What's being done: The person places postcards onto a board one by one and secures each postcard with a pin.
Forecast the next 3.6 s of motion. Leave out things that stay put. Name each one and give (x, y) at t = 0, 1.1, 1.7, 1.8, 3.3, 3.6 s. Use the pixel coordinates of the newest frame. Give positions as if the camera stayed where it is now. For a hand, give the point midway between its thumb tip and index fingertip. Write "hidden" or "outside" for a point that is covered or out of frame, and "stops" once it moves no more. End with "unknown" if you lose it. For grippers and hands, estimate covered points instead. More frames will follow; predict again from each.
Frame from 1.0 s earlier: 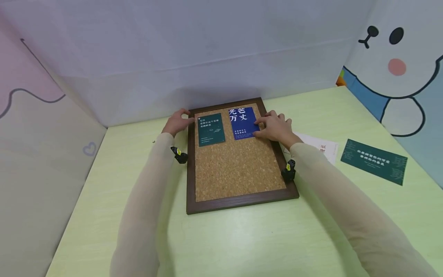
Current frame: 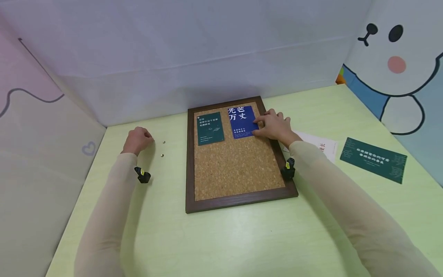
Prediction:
small metal thumbtack: (154, 141) (157, 145) (159, 145) (162, 147) (175, 127) (186, 122)
left hand: (150, 140) (155, 146) (155, 145) (158, 146) (172, 126) (182, 122)

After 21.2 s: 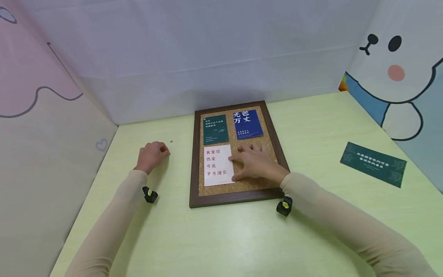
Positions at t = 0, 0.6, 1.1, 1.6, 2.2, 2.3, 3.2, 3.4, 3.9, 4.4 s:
small metal thumbtack: (170, 154) (169, 153) (171, 154) (175, 152) (173, 154) (173, 154) (178, 149) (182, 148) (195, 145) (205, 148)
left hand: (167, 153) (166, 153) (167, 153) (169, 154) (169, 155) (170, 154) (175, 148) (178, 147) (192, 145) (201, 147)

